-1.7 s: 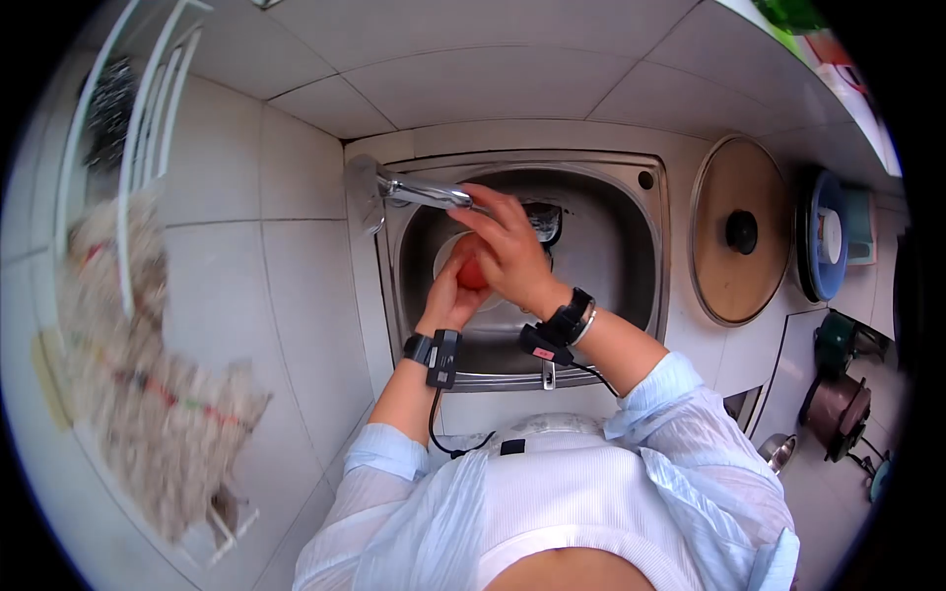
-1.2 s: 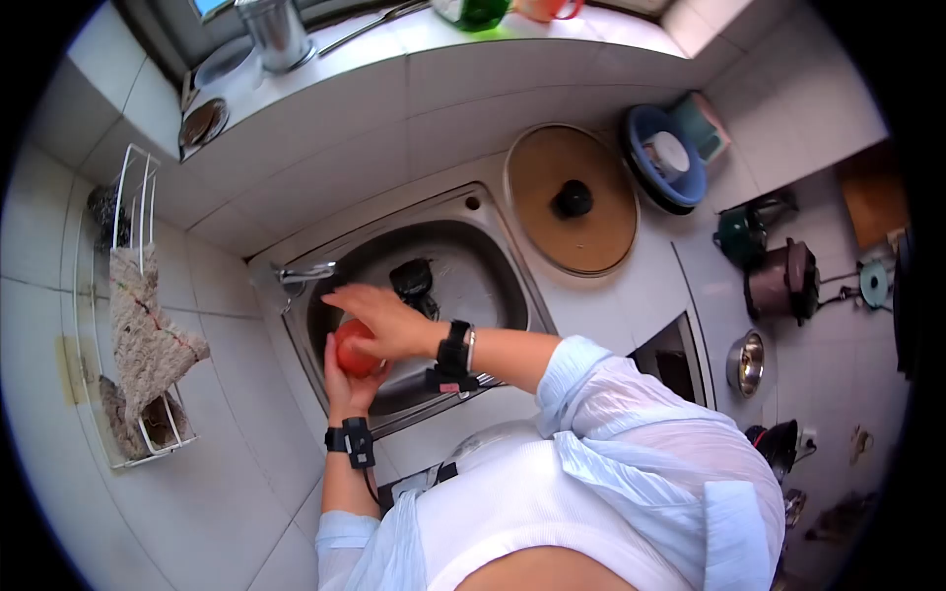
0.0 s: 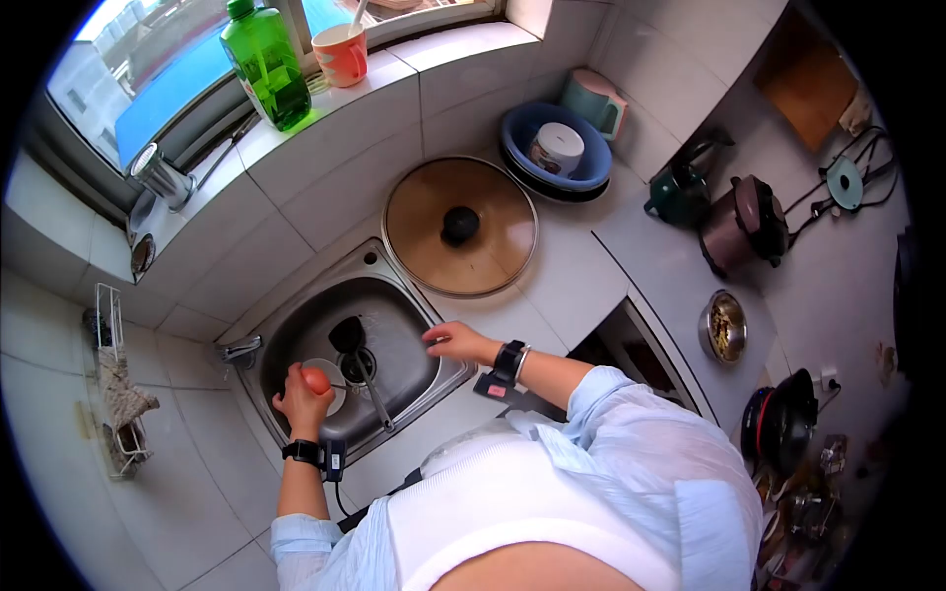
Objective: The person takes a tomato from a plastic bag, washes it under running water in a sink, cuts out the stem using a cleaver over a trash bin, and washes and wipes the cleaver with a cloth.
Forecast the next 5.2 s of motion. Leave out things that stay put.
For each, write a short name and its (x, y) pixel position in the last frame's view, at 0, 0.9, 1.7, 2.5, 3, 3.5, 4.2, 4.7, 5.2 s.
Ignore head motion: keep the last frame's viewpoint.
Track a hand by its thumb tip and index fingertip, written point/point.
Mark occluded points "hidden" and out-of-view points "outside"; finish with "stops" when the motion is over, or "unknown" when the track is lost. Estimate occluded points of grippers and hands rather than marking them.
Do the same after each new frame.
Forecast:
red tomato: (315, 381) (314, 379) (310, 378) (709, 457) (730, 448) (719, 455) (725, 497) (731, 462) (746, 400)
black ladle: hidden hidden hidden (776, 515) (776, 515) (776, 515) (776, 515) (800, 517) (818, 441)
left hand: (329, 391)/(300, 365) (329, 388)/(298, 365) (309, 353)/(321, 360) (726, 443)/(713, 446) (743, 443)/(730, 439) (733, 437)/(721, 445) (739, 488)/(726, 486) (742, 447)/(732, 449) (757, 395)/(749, 388)
right hand: (429, 354)/(421, 339) (417, 341)/(391, 326) (557, 396)/(549, 380) (700, 540)/(705, 532) (730, 544)/(732, 539) (742, 554)/(743, 553) (758, 540)/(762, 537) (782, 549)/(783, 547) (806, 475)/(811, 471)

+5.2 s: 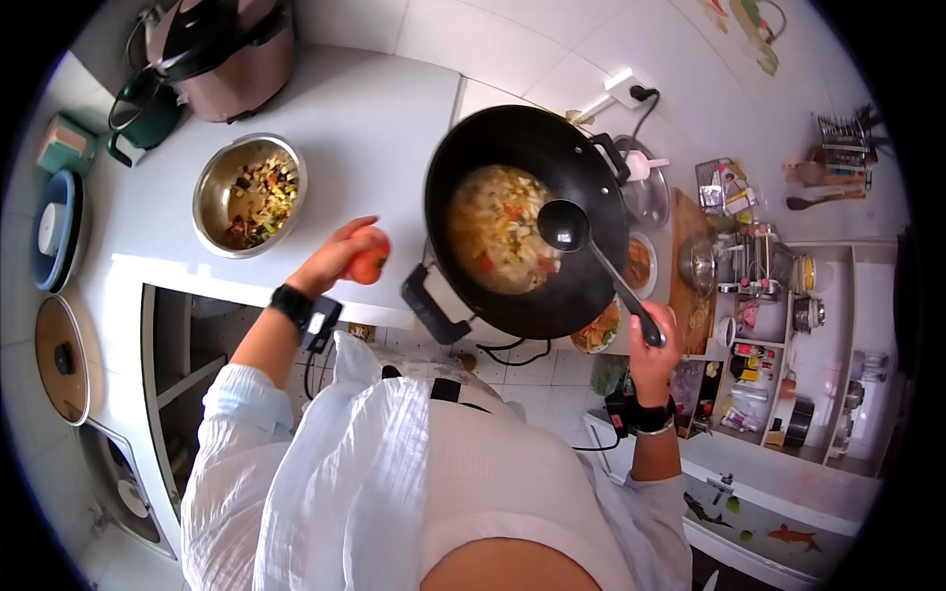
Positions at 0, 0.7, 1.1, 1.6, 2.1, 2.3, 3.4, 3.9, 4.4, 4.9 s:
red tomato: (367, 254) (418, 235) (421, 213) (418, 191) (421, 175) (419, 173) (333, 189) (309, 213) (312, 323) (258, 507)
black ladle: (600, 262) (518, 267) (525, 268) (539, 256) (568, 256) (596, 263) (598, 245) (604, 271) (623, 288) (568, 339)
left hand: (376, 236)/(380, 222) (433, 232)/(436, 199) (431, 212)/(447, 195) (434, 193)/(447, 196) (433, 185)/(427, 184) (432, 178)/(434, 169) (326, 142)/(358, 168) (295, 165)/(335, 188) (278, 288)/(327, 285) (213, 508)/(251, 471)
right hand: (634, 319)/(646, 306) (596, 370)/(609, 356) (596, 381)/(608, 367) (587, 400)/(603, 386) (582, 402)/(596, 386) (592, 361)/(606, 347) (577, 305)/(589, 285) (590, 308)/(601, 294) (607, 330)/(622, 318) (586, 373)/(572, 358)

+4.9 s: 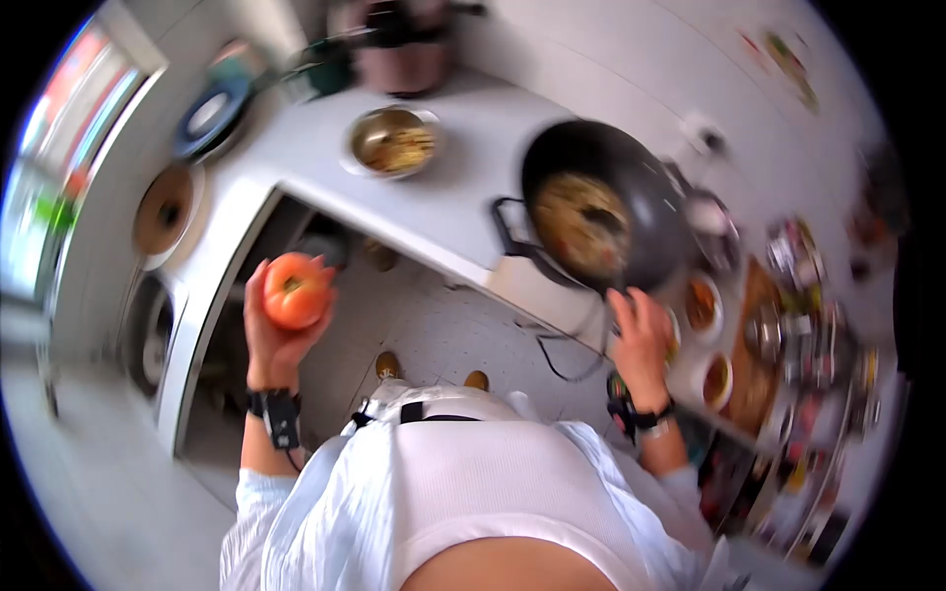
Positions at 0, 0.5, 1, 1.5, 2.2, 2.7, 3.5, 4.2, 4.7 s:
red tomato: (296, 291) (138, 397) (122, 381) (119, 365) (120, 354) (124, 366) (127, 362) (130, 348) (121, 343)
left hand: (262, 262)/(314, 258) (115, 392)/(140, 353) (112, 388)/(119, 367) (111, 372)/(115, 354) (114, 359)/(119, 342) (115, 370)/(124, 357) (132, 369)/(122, 358) (139, 354)/(126, 344) (128, 346)/(115, 336)
right hand: (630, 323)/(617, 294) (234, 323)/(215, 322) (121, 323)/(116, 329) (105, 351)/(98, 351) (125, 338)/(130, 341) (117, 342)/(115, 346) (133, 336)/(125, 332) (123, 315)/(113, 316) (134, 322)/(127, 321)

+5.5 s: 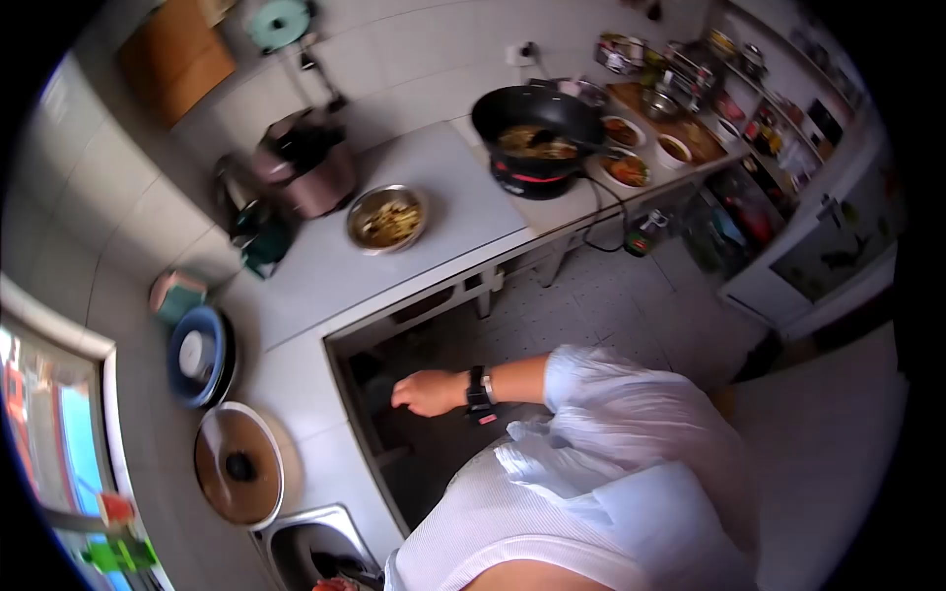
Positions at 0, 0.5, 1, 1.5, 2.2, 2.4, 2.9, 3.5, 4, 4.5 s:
red tomato: (331, 585) (375, 444) (483, 286) (601, 245) (721, 204) (720, 218) (728, 256) (757, 394) (674, 444) (649, 449)
cleaver with wooden handle: hidden hidden (695, 108) (695, 108) (679, 90) (691, 95) (731, 128) (744, 346) (666, 480) (631, 482)
left hand: (302, 561)/(307, 556) (362, 402)/(361, 402) (471, 245)/(468, 253) (591, 187)/(585, 194) (669, 177)/(658, 185) (680, 193)/(668, 199) (731, 264)/(718, 249) (763, 408)/(746, 395) (681, 459)/(667, 452) (658, 454)/(646, 456)
right hand: (411, 406)/(397, 407) (642, 278)/(635, 273) (694, 210)/(689, 206) (701, 128)/(701, 127) (683, 109)/(683, 108) (698, 117)/(696, 115) (734, 149)/(735, 147) (737, 330)/(735, 321) (655, 453)/(654, 442) (630, 462)/(629, 458)

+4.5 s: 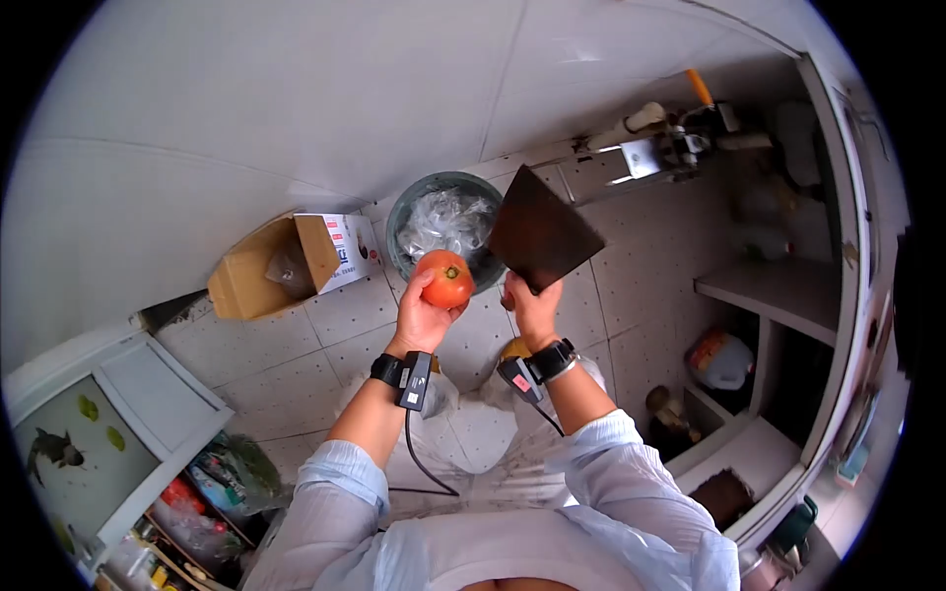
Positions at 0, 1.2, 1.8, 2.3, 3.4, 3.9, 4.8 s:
red tomato: (443, 281) (433, 246) stops
cleaver with wooden handle: (541, 236) (494, 205) (496, 202) (493, 204) (498, 206) (488, 206) (486, 203)
left hand: (427, 269)/(442, 260) (411, 233)/(442, 226) (419, 227)/(449, 228) (423, 229)/(451, 229) (413, 221)/(454, 222) (418, 219)/(451, 224) (421, 223)/(451, 224)
right hand: (508, 272)/(509, 282) (485, 239)/(479, 227) (487, 236)/(481, 226) (483, 234)/(480, 227) (489, 231)/(484, 222) (481, 234)/(476, 228) (480, 231)/(475, 227)

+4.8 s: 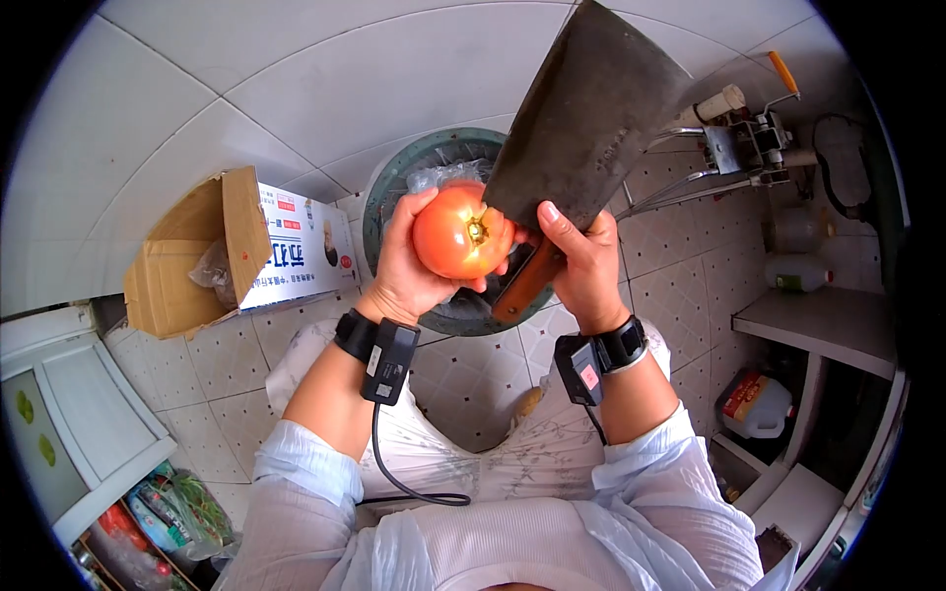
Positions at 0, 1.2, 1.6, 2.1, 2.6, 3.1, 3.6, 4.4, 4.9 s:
left hand: (431, 184)/(485, 192) (434, 179)/(490, 203) (405, 170)/(491, 188) (431, 177)/(499, 212) (416, 177)/(485, 183) (421, 174)/(483, 182) (429, 171)/(485, 192) (439, 175)/(494, 200) (448, 177)/(486, 197)

